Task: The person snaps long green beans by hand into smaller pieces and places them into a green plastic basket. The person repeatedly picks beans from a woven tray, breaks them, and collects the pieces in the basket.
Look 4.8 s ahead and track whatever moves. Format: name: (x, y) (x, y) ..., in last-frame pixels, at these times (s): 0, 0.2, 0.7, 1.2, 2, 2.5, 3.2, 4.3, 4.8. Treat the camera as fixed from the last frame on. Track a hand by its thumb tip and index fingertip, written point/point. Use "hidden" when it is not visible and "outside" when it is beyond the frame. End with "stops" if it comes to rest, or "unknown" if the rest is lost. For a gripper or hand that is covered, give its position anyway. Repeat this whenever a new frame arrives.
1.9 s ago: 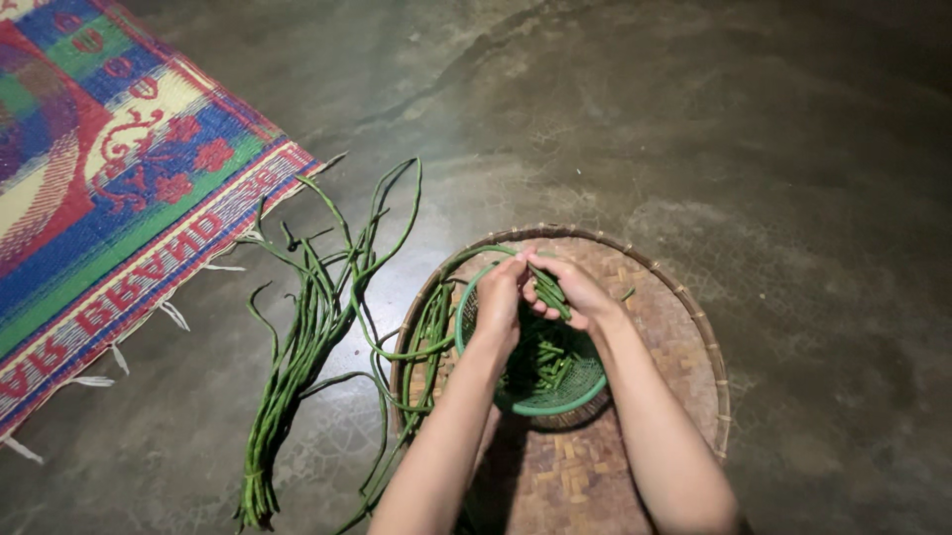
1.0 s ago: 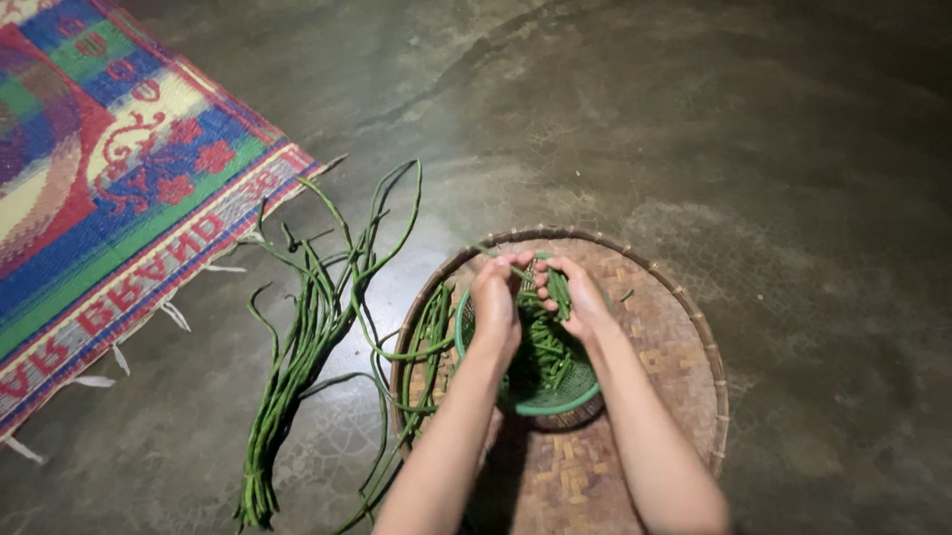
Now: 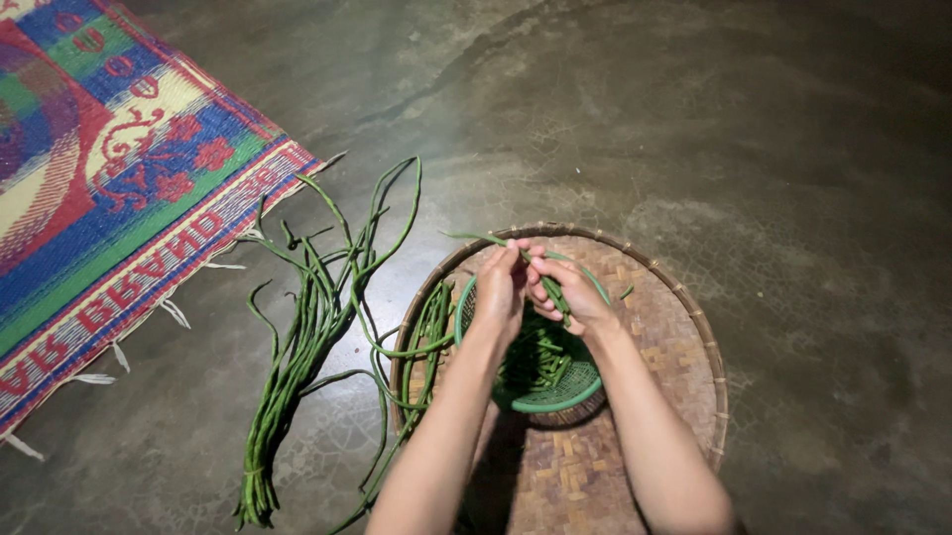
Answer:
green plastic basket: (535, 336) (535, 336) (535, 336) (535, 336) (535, 336) (535, 336) (535, 336) (569, 309) (586, 313)
long green bean: (507, 245) (491, 244) (510, 256) (513, 265) (507, 255) (513, 258) (521, 256) hidden hidden
left hand: (510, 243)/(530, 246) (492, 242)/(509, 241) (514, 260)/(537, 258) (506, 247)/(509, 231) (502, 244)/(521, 238) (492, 241)/(505, 238) (517, 258)/(523, 259) (495, 259)/(501, 259) (503, 308)/(511, 307)
right hand: (537, 262)/(535, 280) (542, 249)/(537, 265) (542, 265)/(531, 276) (534, 276)/(525, 288) (534, 258)/(523, 266) (525, 263)/(520, 275) (530, 264)/(515, 265) (557, 339)/(539, 282) (571, 342)/(558, 281)

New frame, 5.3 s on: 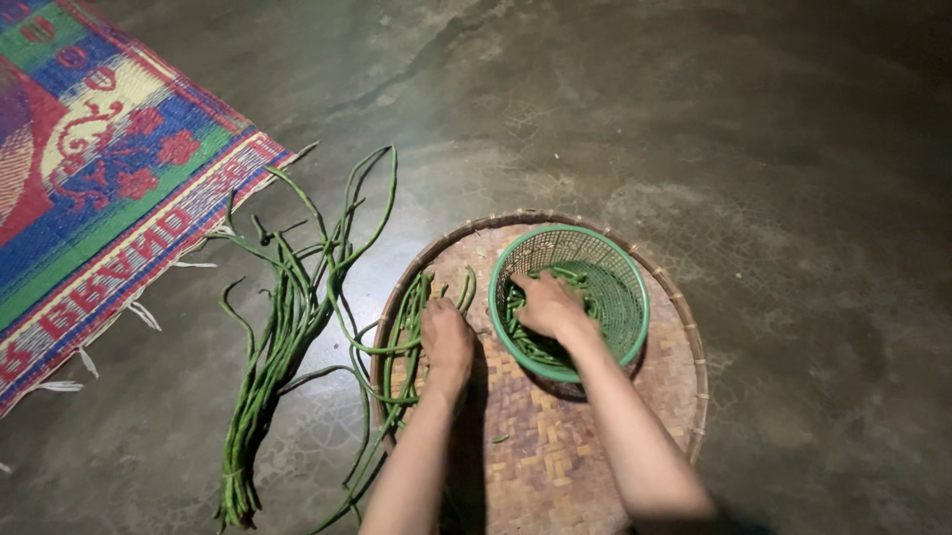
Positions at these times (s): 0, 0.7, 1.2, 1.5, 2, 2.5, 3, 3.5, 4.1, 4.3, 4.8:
long green bean: (439, 309) (454, 283) (457, 294) (451, 297) (454, 293) (471, 310) (478, 303) (474, 200) (483, 224) (488, 224) (496, 219)
left hand: (451, 317)/(448, 308) (471, 270)/(471, 265) (529, 260)/(522, 254) (524, 260)/(520, 259) (522, 275)/(523, 269) (536, 265)/(534, 262) (536, 268)/(529, 259) (515, 231)/(534, 229) (508, 229)/(529, 233) (516, 228)/(533, 236) (522, 237)/(545, 230)
right hand: (522, 317)/(513, 274) (528, 236)/(513, 209) (535, 231)/(536, 238) (535, 254)/(538, 254) (540, 276)/(551, 277) (554, 273)/(565, 279) (572, 232)/(568, 244) (541, 290)/(539, 300) (554, 264)/(551, 277) (564, 255)/(559, 261) (563, 250)/(556, 262)

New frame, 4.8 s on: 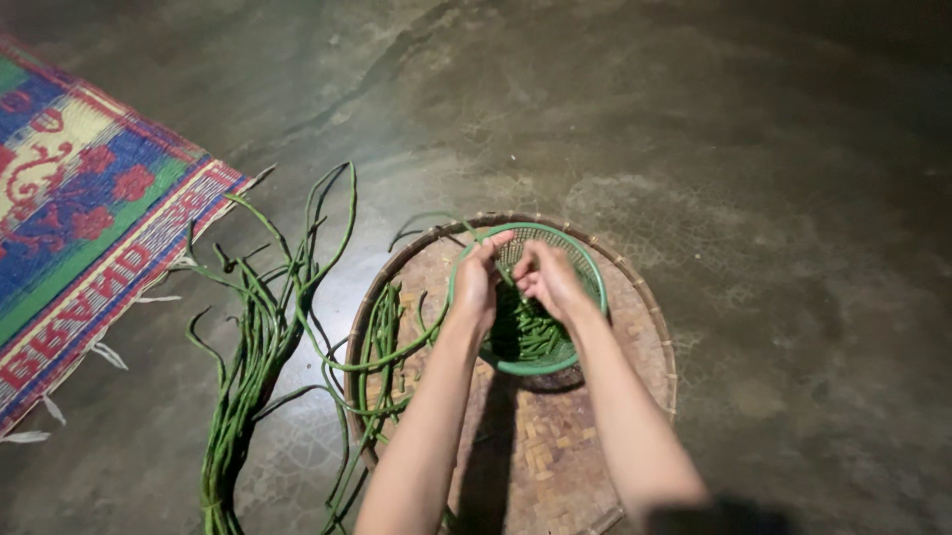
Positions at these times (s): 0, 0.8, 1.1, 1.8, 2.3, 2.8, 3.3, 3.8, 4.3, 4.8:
long green bean: (461, 223) (454, 238) (474, 228) (478, 239) (482, 239) (478, 244) (477, 246) (488, 249) (488, 253) (499, 253)
left hand: (489, 238)/(510, 231) (481, 240)/(498, 245) (504, 249)/(522, 244) (488, 246)/(502, 249) (493, 247)/(505, 230) (492, 244)/(515, 242) (470, 235)/(489, 237) (495, 246)/(505, 234) (478, 235)/(492, 238) (474, 241)/(495, 236)
right hand: (530, 248)/(524, 261) (547, 245)/(543, 254) (529, 259)/(522, 275) (530, 261)/(518, 269) (515, 260)/(515, 277) (533, 269)/(526, 281) (531, 248)/(524, 256) (510, 259)/(509, 277) (533, 242)/(530, 249) (511, 256)/(510, 270)

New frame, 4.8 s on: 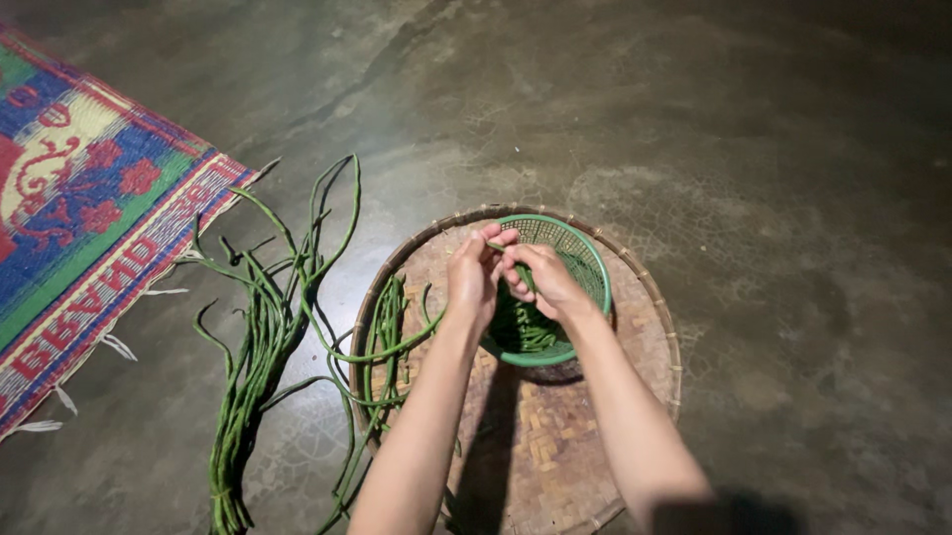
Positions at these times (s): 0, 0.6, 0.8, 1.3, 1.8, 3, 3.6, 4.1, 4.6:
long green bean: (500, 248) (513, 254) (514, 252) (515, 236) hidden hidden hidden hidden hidden
long wavy green bean: (309, 279) (309, 279) (309, 279) (309, 279) (309, 279) (320, 292) (327, 302) (345, 300) (368, 294)
left hand: (474, 236)/(496, 230) (502, 240)/(521, 242) (502, 242)/(518, 239) (509, 238)/(521, 238) (447, 235)/(453, 254) (445, 267)/(447, 251) (461, 268)/(460, 265) (480, 248)/(482, 247) (453, 204)/(456, 202)
right hand: (512, 251)/(510, 265) (520, 246)/(508, 251) (512, 247)/(508, 258) (520, 246)/(511, 252) (495, 255)/(496, 251) (502, 251)/(490, 250) (496, 249)/(497, 256) (500, 240)/(493, 253) (456, 303)/(452, 310)

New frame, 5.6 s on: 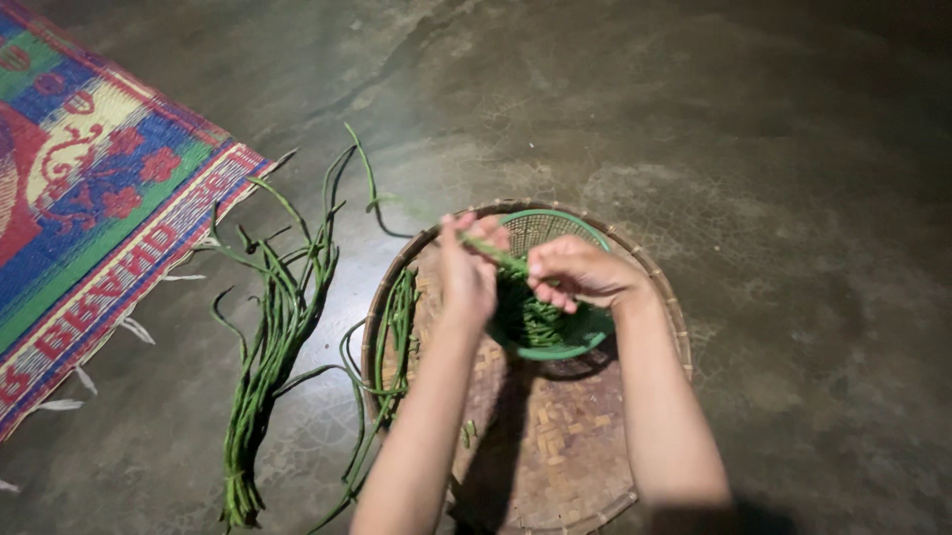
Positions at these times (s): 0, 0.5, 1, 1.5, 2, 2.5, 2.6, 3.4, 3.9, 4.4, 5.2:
long wavy green bean: (399, 204) (411, 185) (404, 192) (416, 183) (410, 215) (430, 192) (433, 197) (448, 209) (431, 222) (424, 221) (434, 231)
left hand: (444, 218)/(472, 216) (437, 200)/(466, 203) (440, 207)/(465, 212) (468, 221)/(492, 230) (474, 233)/(494, 236) (512, 242)/(520, 233) (495, 241)/(487, 223) (510, 248)/(526, 237) (465, 234)/(478, 229) (459, 232)/(469, 226) (467, 236)/(481, 240)
right hand: (531, 267)/(536, 282) (508, 267)/(508, 287) (527, 245)/(526, 261) (519, 249)/(509, 272) (519, 259)/(518, 278) (515, 244)/(515, 270) (515, 259)/(522, 282) (523, 249)/(517, 268) (519, 269)/(528, 296) (538, 249)/(536, 267) (520, 259)/(520, 281)

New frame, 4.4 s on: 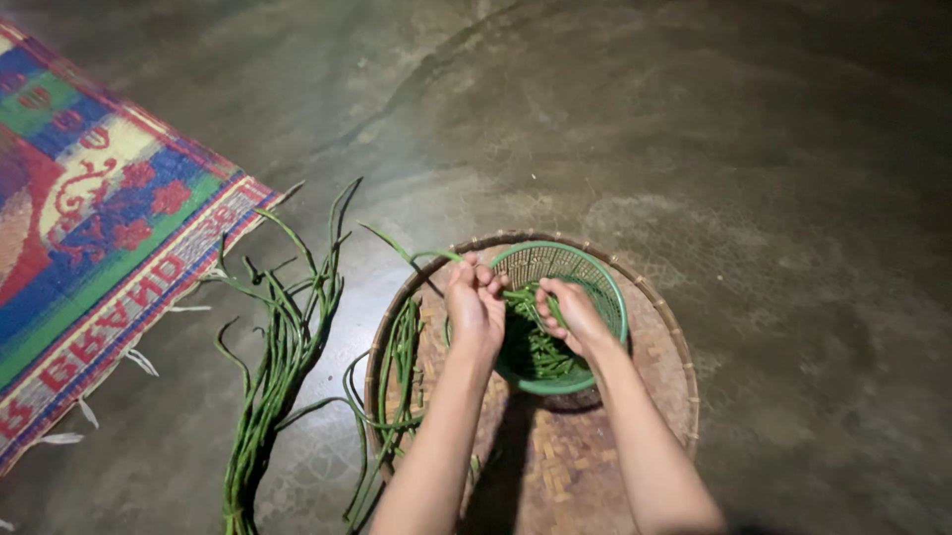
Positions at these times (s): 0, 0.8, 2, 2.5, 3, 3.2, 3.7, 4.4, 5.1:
long wavy green bean: (431, 254) (442, 264) (438, 260) (476, 244) (483, 238) (500, 209) (478, 239) (469, 247) (478, 249)
left hand: (465, 263)/(476, 257) (473, 266)/(487, 270) (462, 261)/(475, 258) (505, 275)/(505, 262) (498, 282)/(514, 276) (515, 283)/(532, 275) (499, 269)/(514, 265) (492, 266)/(505, 256) (493, 262)/(501, 257)
right hand: (544, 280)/(542, 298) (526, 290)/(526, 313) (508, 295)/(508, 314) (521, 294)/(525, 312) (541, 285)/(533, 296) (526, 292)/(521, 305) (559, 277)/(554, 287) (522, 294)/(521, 311) (535, 296)/(522, 304)

